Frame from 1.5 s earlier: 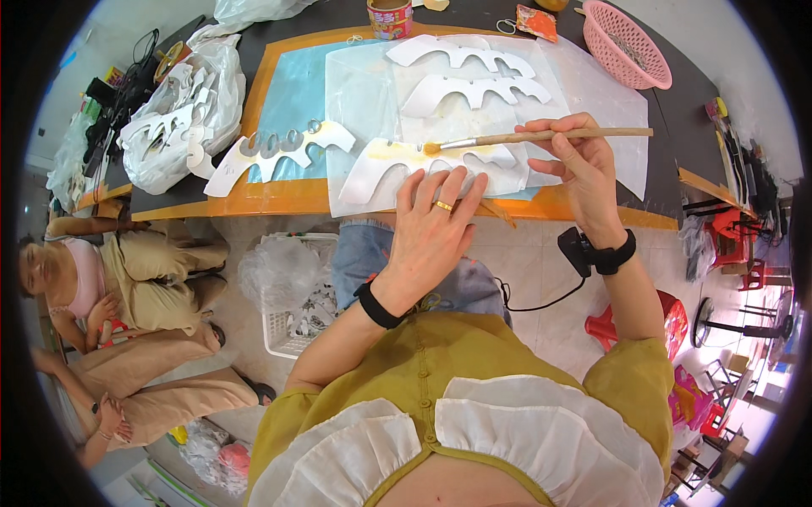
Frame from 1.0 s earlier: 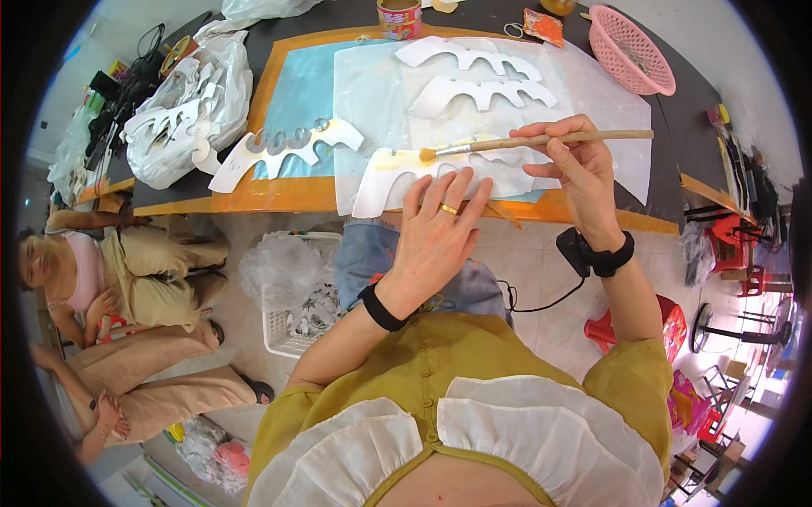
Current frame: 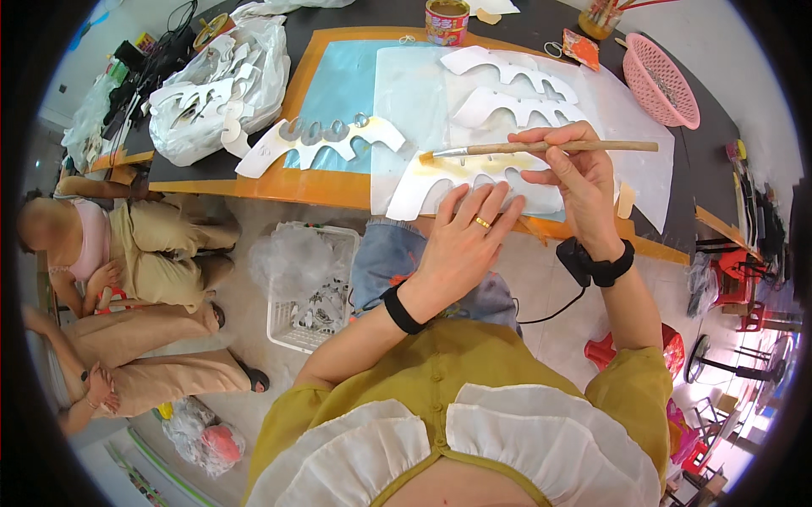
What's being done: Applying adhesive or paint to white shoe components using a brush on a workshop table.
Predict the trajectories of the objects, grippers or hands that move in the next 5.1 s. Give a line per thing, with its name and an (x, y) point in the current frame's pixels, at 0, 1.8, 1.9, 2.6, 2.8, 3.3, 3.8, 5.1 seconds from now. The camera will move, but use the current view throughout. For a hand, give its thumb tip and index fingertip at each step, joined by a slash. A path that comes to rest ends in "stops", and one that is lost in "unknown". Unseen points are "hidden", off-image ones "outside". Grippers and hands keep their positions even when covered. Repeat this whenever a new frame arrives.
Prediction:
wooden-handled glue brush: (538, 147) (537, 156) (538, 156) (549, 163) (554, 163) (563, 169) (577, 167) (600, 191)
white scalloped shoe piece: hidden (462, 169) (462, 168) (476, 174) (480, 174) (483, 176) (466, 167) (468, 166)
right hand: (552, 147)/(549, 139) (547, 154)/(546, 146) (547, 154)/(545, 146) (568, 164)/(567, 156) (575, 164)/(572, 156) (583, 169)/(581, 162) (589, 170)/(589, 159) (605, 194)/(604, 186)

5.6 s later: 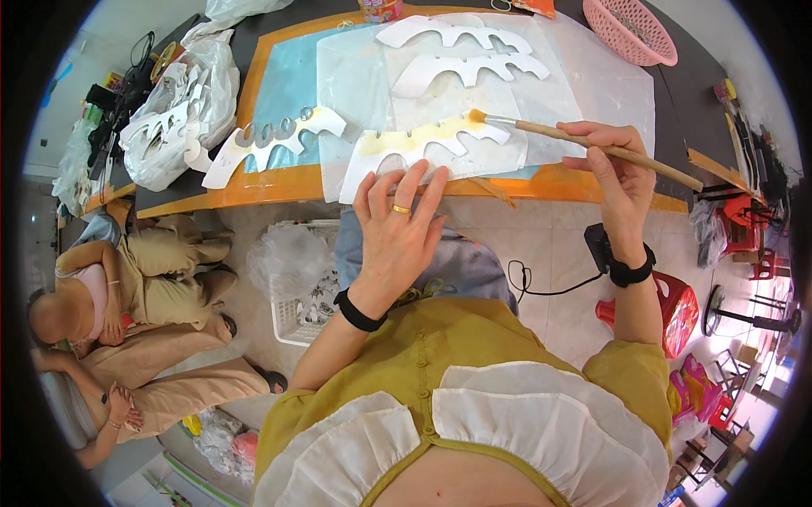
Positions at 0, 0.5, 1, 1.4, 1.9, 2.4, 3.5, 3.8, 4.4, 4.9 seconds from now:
wooden-handled glue brush: (586, 142) (586, 147) (641, 106) outside outside outside outside outside outside outside
white scalloped shoe piece: (468, 66) (468, 66) (468, 66) (468, 66) (473, 67) (430, 76) (419, 87) stops
left hand: (432, 221)/(443, 175) (432, 222)/(443, 174) (430, 226)/(436, 181) (383, 166)/(386, 138) (424, 95)/(425, 94) (374, 104)/(376, 107) (374, 122)/(387, 112) (378, 127)/(395, 115) (388, 127)/(392, 118) (390, 126)/(390, 119)
right hand: (593, 145)/(591, 139) (590, 154)/(588, 148) (676, 123)/(671, 110) unknown

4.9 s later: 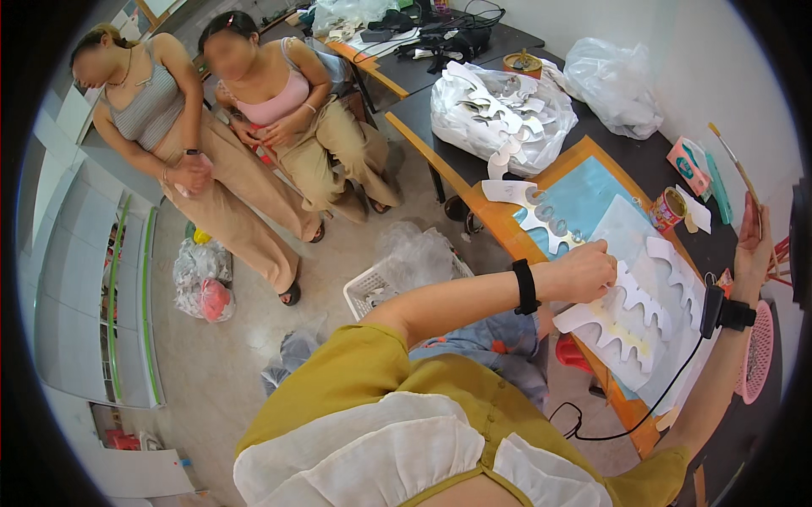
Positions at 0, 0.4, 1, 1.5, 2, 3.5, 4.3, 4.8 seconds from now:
wooden-handled glue brush: (746, 181) (768, 193) (688, 310) (680, 302) (683, 306) (678, 329) (681, 341) (681, 342)
left hand: (601, 291)/(604, 286) (595, 289)/(604, 289) (575, 277)/(604, 282) (571, 270)/(602, 278) (572, 270)/(604, 278) stops
right hand: (762, 210)/(755, 198) (785, 230)/(783, 210) (706, 319)/(701, 315) (694, 304)/(690, 303) (699, 310)/(694, 307) (677, 328)/(677, 324) (679, 340)/(679, 336) (679, 343)/(679, 339)

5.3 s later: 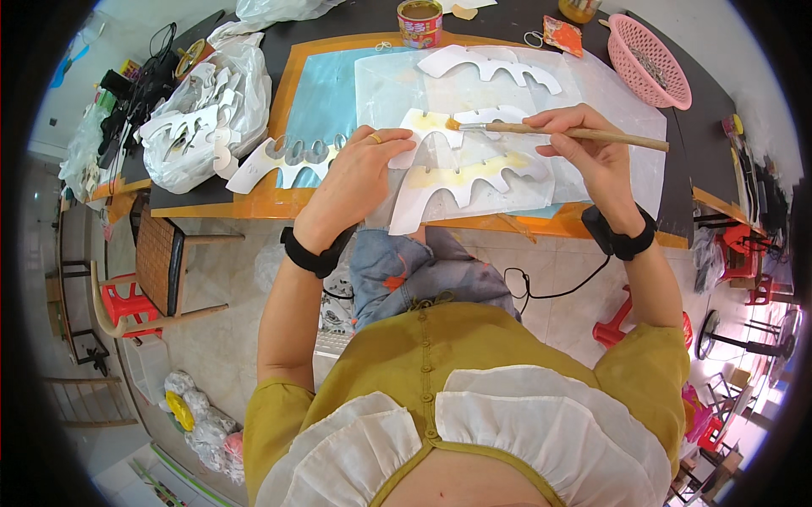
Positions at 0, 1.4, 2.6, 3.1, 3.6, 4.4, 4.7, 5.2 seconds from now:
wooden-handled glue brush: (558, 131) outside outside outside (546, 85) (559, 95) (543, 106) (548, 103)
left hand: (378, 165)/(410, 145) (397, 168)/(411, 146) (389, 164)/(403, 147) stops
right hand: (553, 134)/(548, 129) outside outside outside (573, 71)/(564, 74) (577, 86)/(573, 88) (558, 97)/(555, 98) (562, 95)/(561, 97)

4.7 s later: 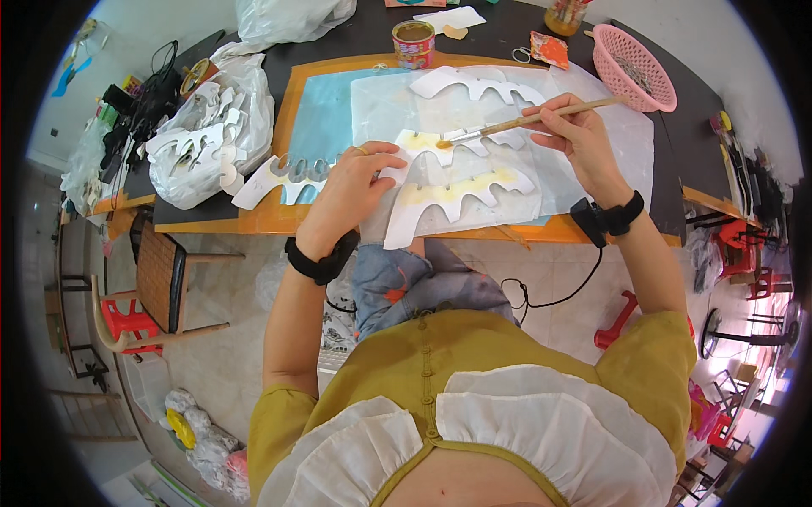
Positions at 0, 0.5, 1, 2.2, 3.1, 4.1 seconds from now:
wooden-handled glue brush: (530, 119) (535, 116) (556, 118) (581, 132) outside outside
right hand: (544, 110)/(541, 111) (547, 108)/(547, 109) (567, 111)/(569, 113) (584, 136)/(586, 137) outside outside

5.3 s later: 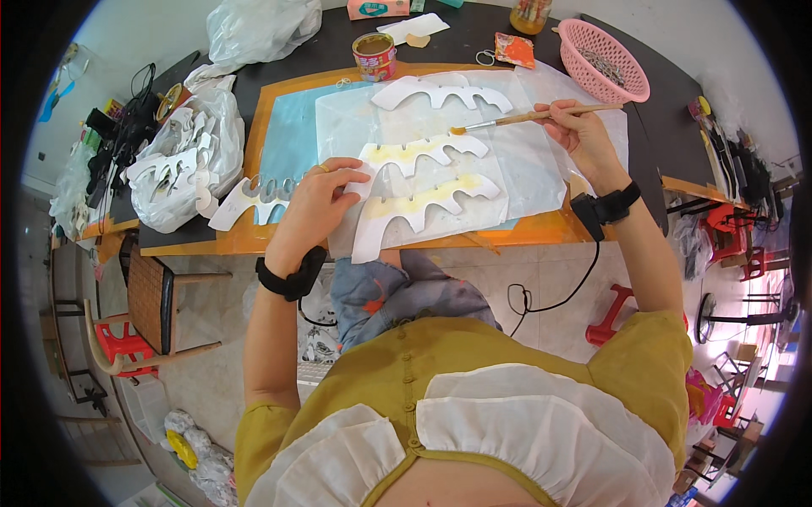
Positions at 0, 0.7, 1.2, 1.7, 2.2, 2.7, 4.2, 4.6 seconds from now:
wooden-handled glue brush: (535, 115) (537, 116) (518, 120) (515, 126) (516, 127) (507, 127) outside outside
white scalloped shoe piece: (439, 91) (439, 91) (439, 91) (439, 91) (439, 91) (439, 91) (433, 91) (422, 107)
left hand: (353, 196)/(364, 180) (353, 197)/(363, 180) (353, 197)/(364, 180) (353, 196)/(365, 179) (353, 196)/(365, 179) (355, 195)/(365, 178) (380, 119)/(382, 111) (365, 142)/(371, 139)
right hand: (555, 108)/(552, 107) (555, 109)/(555, 108) (533, 112)/(534, 110) (527, 120)/(530, 117) (526, 125)/(530, 123) (518, 126)/(524, 125) outside (412, 8)/(412, 4)

